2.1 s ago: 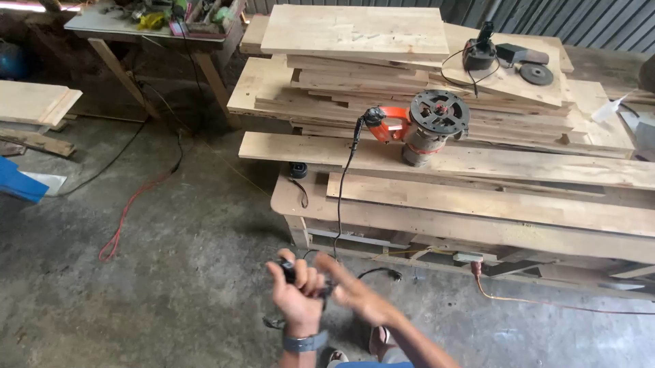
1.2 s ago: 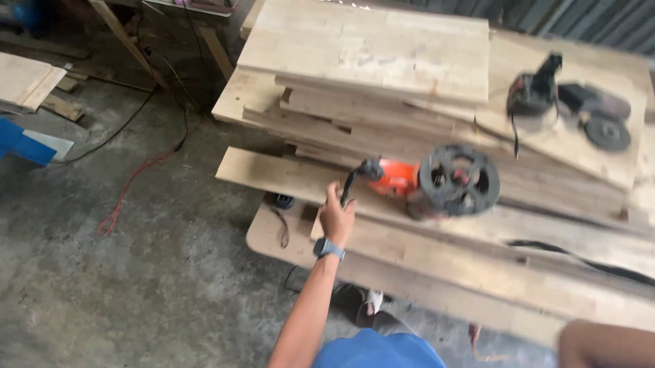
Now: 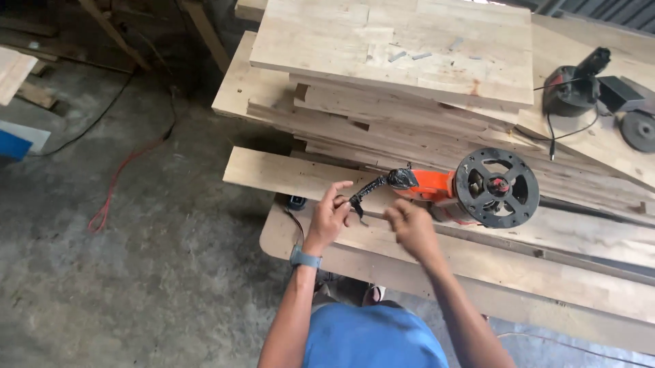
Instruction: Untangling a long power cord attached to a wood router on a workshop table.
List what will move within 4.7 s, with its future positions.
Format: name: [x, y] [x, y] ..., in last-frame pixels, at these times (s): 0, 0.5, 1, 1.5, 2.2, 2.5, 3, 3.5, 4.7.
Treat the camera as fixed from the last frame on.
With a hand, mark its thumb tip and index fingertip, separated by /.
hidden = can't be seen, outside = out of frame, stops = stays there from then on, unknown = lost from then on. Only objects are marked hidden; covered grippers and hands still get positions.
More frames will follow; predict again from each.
black power cord: [348, 201] [342, 205] [347, 217] [341, 215] [336, 193] [332, 205] [336, 196] [332, 209] [333, 213]
black rubber wrapping strip: [358, 209] [355, 203] [359, 202] [358, 202] [348, 183] [349, 189] [354, 187] [352, 185] [338, 197]
left hand: [345, 207]/[352, 187] [347, 208]/[361, 195] [352, 193]/[353, 202] [344, 205]/[343, 185] [345, 178]/[346, 183] [346, 185]/[348, 189] [342, 191]/[352, 180] [346, 184]/[347, 191] [339, 197]/[337, 192]
right hand: [384, 213]/[384, 220] [364, 202]/[362, 218] [367, 210]/[365, 197] [360, 206]/[361, 212] [373, 201]/[367, 195] [347, 189]/[345, 191] [355, 173]/[369, 190] [353, 211]/[361, 192] [350, 201]/[347, 195]

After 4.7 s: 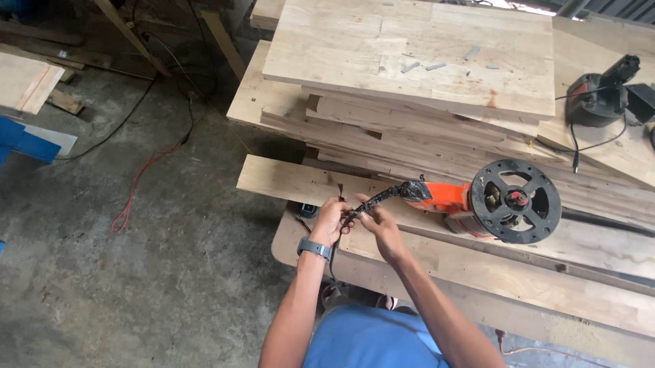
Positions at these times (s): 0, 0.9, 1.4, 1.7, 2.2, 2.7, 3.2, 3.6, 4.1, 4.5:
black power cord: [343, 223] [344, 217] [339, 217] [343, 216] [344, 223] [344, 229] [363, 212] [357, 218] [350, 230] [357, 227]
black rubber wrapping strip: [348, 208] [347, 195] [361, 213] [362, 206] [359, 203] [366, 213] [375, 202] [368, 203] [332, 197] [353, 215]
left hand: [350, 207]/[347, 202] [348, 203]/[348, 207] [335, 207]/[337, 190] [342, 219]/[347, 201] [349, 210]/[348, 214] [351, 218]/[360, 222] [370, 197]/[363, 203] [369, 190]/[370, 192] [331, 206]/[328, 196] [354, 234]/[356, 227]
right hand: [359, 214]/[356, 206] [362, 202]/[359, 204] [353, 219]/[359, 229] [357, 212]/[364, 228] [381, 196]/[381, 192] [371, 206]/[361, 202] [387, 199]/[381, 191] [377, 205]/[378, 188] [359, 231]/[354, 217] [353, 229]/[356, 233]

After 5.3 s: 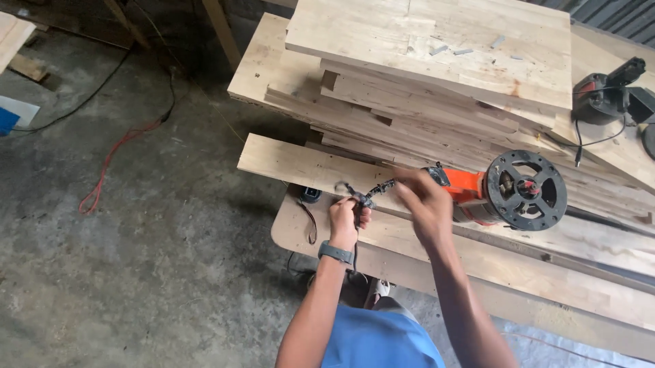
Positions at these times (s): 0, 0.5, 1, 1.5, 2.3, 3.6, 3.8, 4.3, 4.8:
black power cord: [357, 213] [362, 230] [368, 223] [373, 219] [361, 219] [356, 209] [360, 212] [356, 224] [362, 220]
black rubber wrapping strip: [353, 193] [359, 214] [348, 218] [374, 218] [382, 249] [405, 239] [432, 246] [373, 194] [326, 201]
left hand: [358, 199]/[361, 203] [353, 212]/[356, 217] [326, 217]/[340, 218] [375, 236]/[375, 216] [369, 216]/[373, 209] [354, 211]/[369, 198] [375, 204]/[375, 209] [362, 201]/[364, 205] [307, 182]/[310, 186]
right hand: [395, 186]/[394, 171] [371, 228]/[364, 222] [368, 226]/[363, 214] [369, 225]/[376, 232] [378, 231]/[388, 240] [378, 210]/[384, 213] [367, 182]/[373, 180] [378, 218]/[378, 193] [367, 219]/[369, 222]

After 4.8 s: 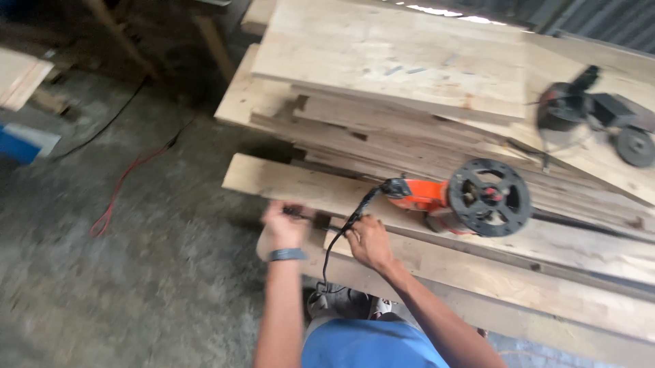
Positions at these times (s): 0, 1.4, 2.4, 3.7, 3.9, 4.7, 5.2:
black power cord: [340, 233] [324, 224] [323, 209] [361, 218] [362, 216] [382, 234] [382, 234]
black rubber wrapping strip: [305, 216] [349, 196] [334, 215] [355, 230] stops
left hand: [287, 198]/[289, 202] [327, 225]/[327, 233] [332, 196]/[337, 203] [373, 195]/[378, 188] [377, 191]/[379, 185] [401, 184]/[396, 186] [406, 151]/[400, 162]
right hand: [344, 232]/[347, 235] [346, 182]/[349, 179] [338, 239]/[340, 245] [379, 250]/[376, 261] [419, 220]/[413, 210] [407, 200]/[398, 200] [401, 200]/[402, 199]

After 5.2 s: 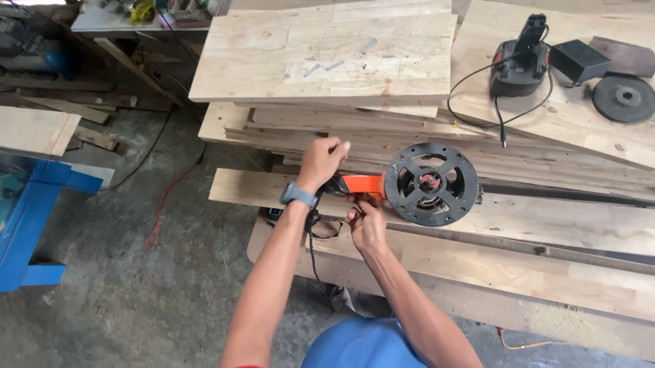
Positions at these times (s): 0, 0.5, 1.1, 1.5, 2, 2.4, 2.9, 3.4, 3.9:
left hand: [347, 149]/[345, 160] [334, 206]/[338, 188] [346, 156]/[348, 154] [330, 177]/[332, 180] [343, 216]/[344, 219] [322, 181]/[323, 159] [350, 191]/[349, 184] [382, 181]/[379, 184] [353, 160]/[357, 160]
right hand: [358, 197]/[359, 195] [348, 196]/[343, 198] [357, 221]/[354, 207] [338, 205]/[351, 192] [327, 209]/[334, 204] [341, 206]/[339, 215] [390, 212]/[385, 211] [391, 212]/[385, 204] [350, 219]/[367, 194]

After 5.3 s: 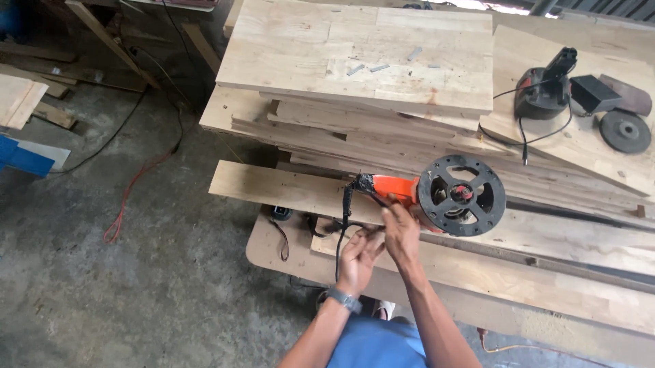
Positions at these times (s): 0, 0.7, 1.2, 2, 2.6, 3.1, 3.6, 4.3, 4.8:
left hand: [366, 234]/[372, 227] [395, 182]/[389, 182] [370, 151]/[372, 153] [300, 143]/[307, 148] [379, 264]/[380, 260] [377, 255]/[373, 249] [376, 348]/[376, 345] [381, 212]/[361, 212] [392, 202]/[396, 204]
right hand: [383, 213]/[381, 219] [399, 206]/[394, 208] [381, 216]/[391, 199] [372, 205]/[378, 187] [364, 212]/[375, 190] [385, 195]/[387, 198] [371, 215]/[384, 211] [362, 190]/[370, 190] [363, 170]/[373, 181]

